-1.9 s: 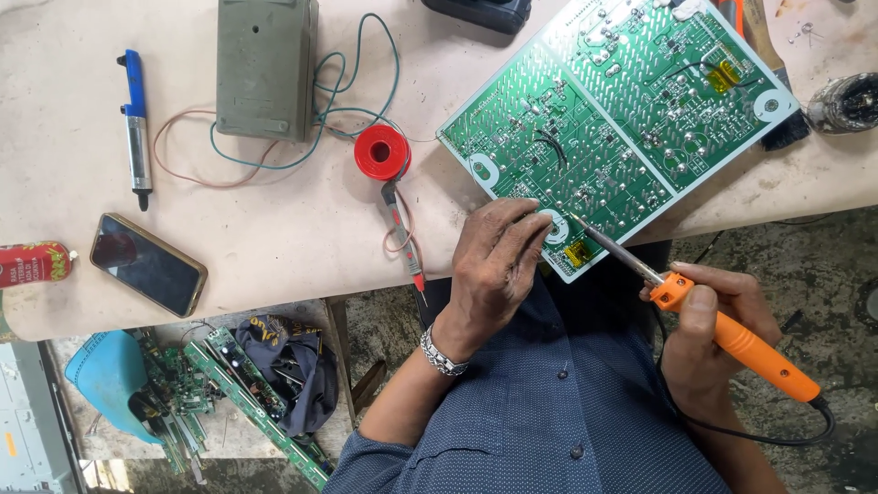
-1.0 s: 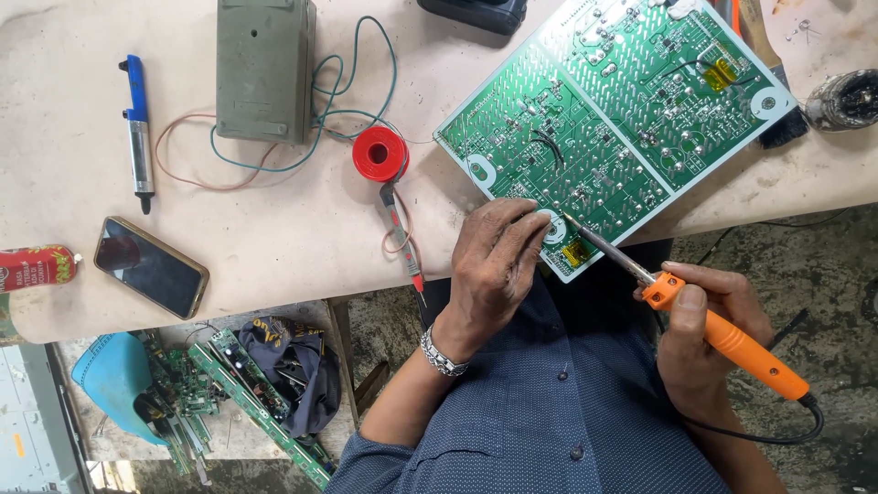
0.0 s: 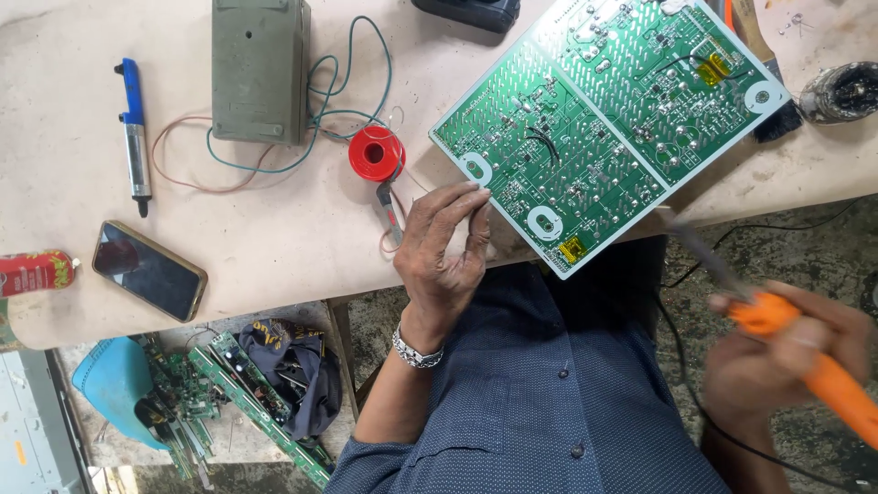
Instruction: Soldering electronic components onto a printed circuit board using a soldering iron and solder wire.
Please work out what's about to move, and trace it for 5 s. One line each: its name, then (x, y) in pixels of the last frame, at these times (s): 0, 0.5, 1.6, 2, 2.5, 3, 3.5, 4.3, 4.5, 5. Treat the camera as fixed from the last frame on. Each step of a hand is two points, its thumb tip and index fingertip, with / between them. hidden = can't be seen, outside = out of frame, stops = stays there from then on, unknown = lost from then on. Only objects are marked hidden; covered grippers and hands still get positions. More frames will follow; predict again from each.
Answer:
orange soldering iron: (789, 336) (845, 318) (681, 252) (682, 248) (681, 246) (698, 247) (683, 247) stops
thin solder wire: (407, 167) (436, 155) (435, 156) (435, 156) (436, 154) (432, 155) (432, 155) (436, 155) stops
left hand: (485, 207)/(484, 194) (516, 212)/(514, 197) (514, 209)/(510, 195) (514, 207)/(510, 194) (516, 206)/(511, 193) (512, 206)/(508, 194) (510, 206)/(506, 193) (514, 203)/(509, 193) stops
right hand: (807, 330)/(786, 298) (852, 311)/(825, 276) (677, 226)/(655, 228) (677, 222)/(654, 227) (677, 219)/(656, 229) (692, 224)/(670, 216) (677, 226)/(662, 214) (679, 224)/(663, 221) stops

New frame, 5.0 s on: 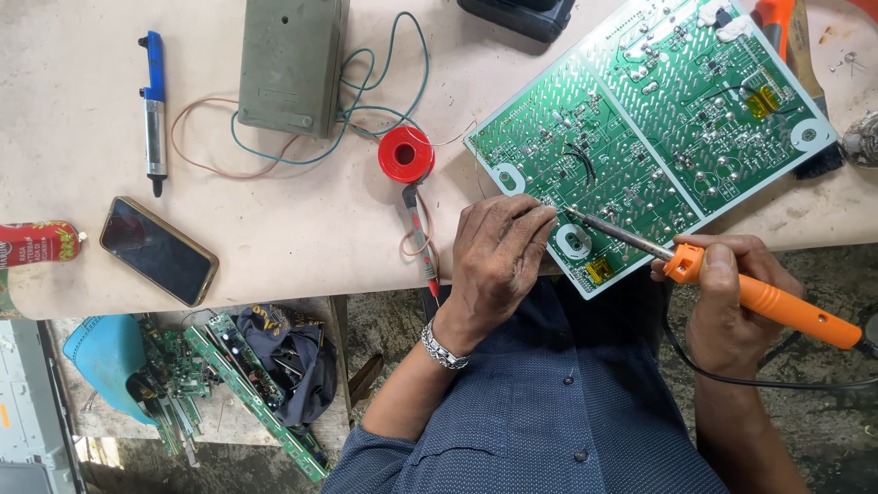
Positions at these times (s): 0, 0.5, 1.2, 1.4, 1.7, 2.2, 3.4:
orange soldering iron: (715, 277) (714, 277) (732, 247) (731, 254) (716, 282) (696, 304) (697, 307)
right hand: (711, 248)/(690, 251) (721, 247)/(690, 250) (731, 213)/(703, 227) (728, 220)/(698, 229) (715, 256)/(693, 251) (699, 282)/(675, 270) (701, 285)/(676, 274)

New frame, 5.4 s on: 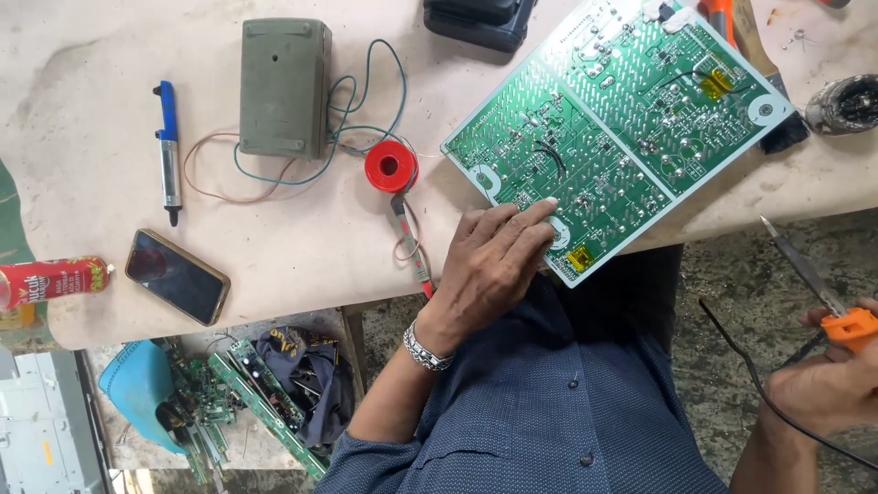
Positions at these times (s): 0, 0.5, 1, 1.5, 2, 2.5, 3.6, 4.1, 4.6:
orange soldering iron: (853, 327) (841, 292) (827, 253) (720, 253) (695, 290) (685, 287) stops
large green circuit board: (617, 132) (617, 132) (623, 131) (628, 149) (620, 148) stops
thin solder wire: (450, 176) (451, 185) (420, 104) (412, 154) (480, 131) (477, 133) (477, 134) (464, 140) (477, 137)
left hand: (551, 239)/(551, 229) (522, 248)/(525, 239) (478, 160)/(476, 154) (497, 204)/(493, 196) (544, 204)/(540, 188) (539, 202)/(535, 189) (541, 202)/(537, 189) (523, 205)/(522, 191) (542, 202)/(539, 190)

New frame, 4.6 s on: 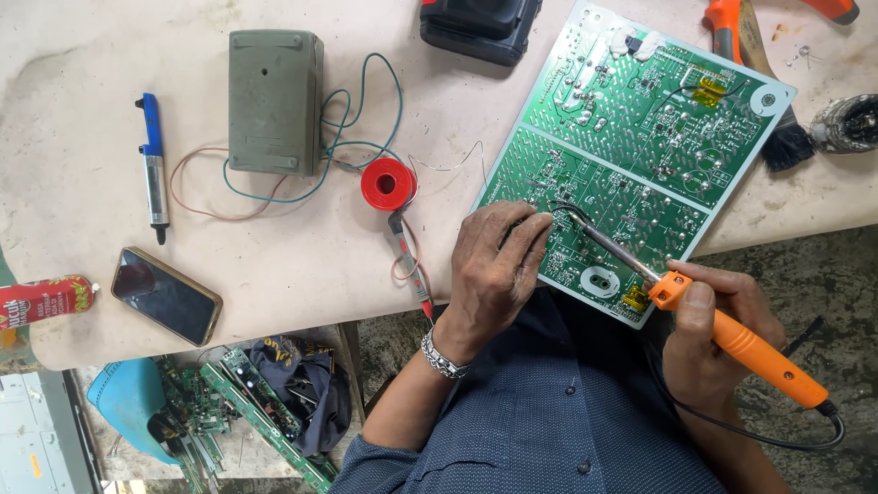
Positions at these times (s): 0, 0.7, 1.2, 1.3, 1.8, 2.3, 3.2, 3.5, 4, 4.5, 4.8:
orange soldering iron: (696, 309) (695, 316) (687, 318) (688, 319) (688, 321) (671, 304) (660, 308) (661, 307) (676, 298) (647, 289) (654, 290)
thin solder wire: (481, 159) (477, 168) (476, 170) (477, 170) (476, 171) (457, 169) (458, 167) (456, 166) (430, 171) (425, 190) (410, 191)
left hand: (549, 227)/(546, 214) (532, 247)/(530, 232) (531, 246)/(529, 232) (532, 246)/(530, 232) (531, 245)/(529, 231) (510, 235)/(506, 223) (511, 234)/(509, 221) (510, 235)/(508, 221) (479, 234)/(477, 224) (473, 243)/(470, 226) (461, 242)/(459, 230)
right hand: (701, 288)/(685, 271) (695, 298)/(677, 278) (688, 296)/(672, 280) (686, 297)/(672, 282) (688, 298)/(672, 282) (669, 285)/(652, 266) (662, 286)/(647, 269) (662, 286)/(649, 268) (677, 282)/(660, 265) (643, 269)/(624, 257) (654, 272)/(637, 256)

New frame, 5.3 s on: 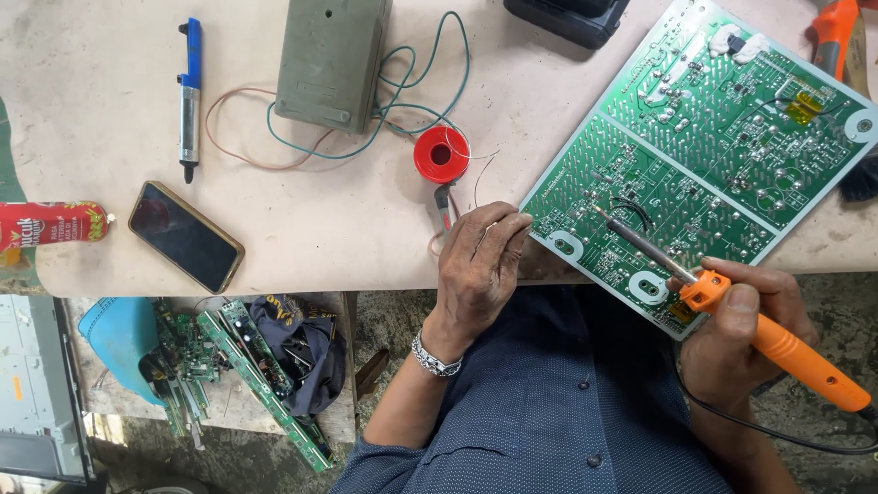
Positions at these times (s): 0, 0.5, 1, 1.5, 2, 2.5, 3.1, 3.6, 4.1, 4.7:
orange soldering iron: (733, 310) (703, 309) (683, 295) (675, 292) (670, 294) (669, 294) (679, 300) (675, 298) (679, 303) (727, 313)
thin solder wire: (483, 167) (472, 175) (485, 163) (485, 165) (484, 165) (484, 164) (486, 162) (491, 160) (473, 151) (310, 188)
left hand: (524, 228)/(525, 216) (516, 230)/(517, 216) (521, 225)/(522, 203) (520, 224)/(521, 205) (520, 223)/(520, 204) (520, 222)/(520, 203) (515, 224)/(519, 205) (519, 225)/(524, 206) (514, 224)/(512, 201) (393, 198)/(399, 196)
right hand: (736, 290)/(715, 266) (706, 291)/(690, 271) (686, 273)/(671, 258) (677, 269)/(660, 255) (671, 267)/(657, 255) (670, 269)/(656, 256) (682, 279)/(668, 262) (678, 276)/(661, 262) (683, 282)/(669, 264) (740, 298)/(716, 272)

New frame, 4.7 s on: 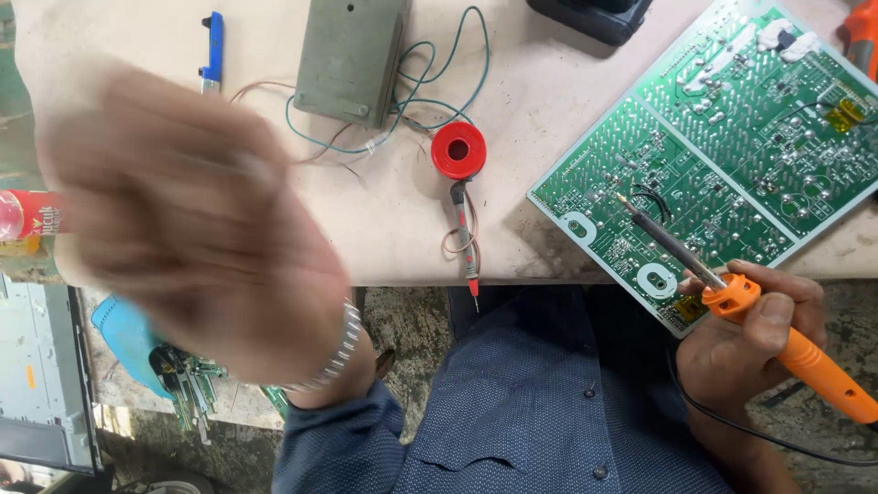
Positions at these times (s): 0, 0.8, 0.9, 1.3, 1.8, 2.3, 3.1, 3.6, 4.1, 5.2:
orange soldering iron: (755, 316) (711, 290) (710, 290) (707, 289) (706, 291) (705, 291) (716, 296) (705, 293) (703, 292) (722, 299)
thin solder wire: (343, 165) (441, 223) stops
left hand: (426, 178)/(433, 176) (532, 203)/(536, 189) (530, 202)/(536, 189) (530, 201)/(535, 189) (531, 202)/(537, 189) (531, 201)/(537, 189) stops
right hand: (769, 300)/(742, 273) (712, 267)/(695, 254) (712, 269)/(694, 255) (709, 266)/(690, 253) (707, 270)/(689, 256) (709, 270)/(689, 257) (720, 274)/(702, 256) (708, 271)/(691, 257) (708, 269)/(690, 257) (725, 277)/(706, 258)

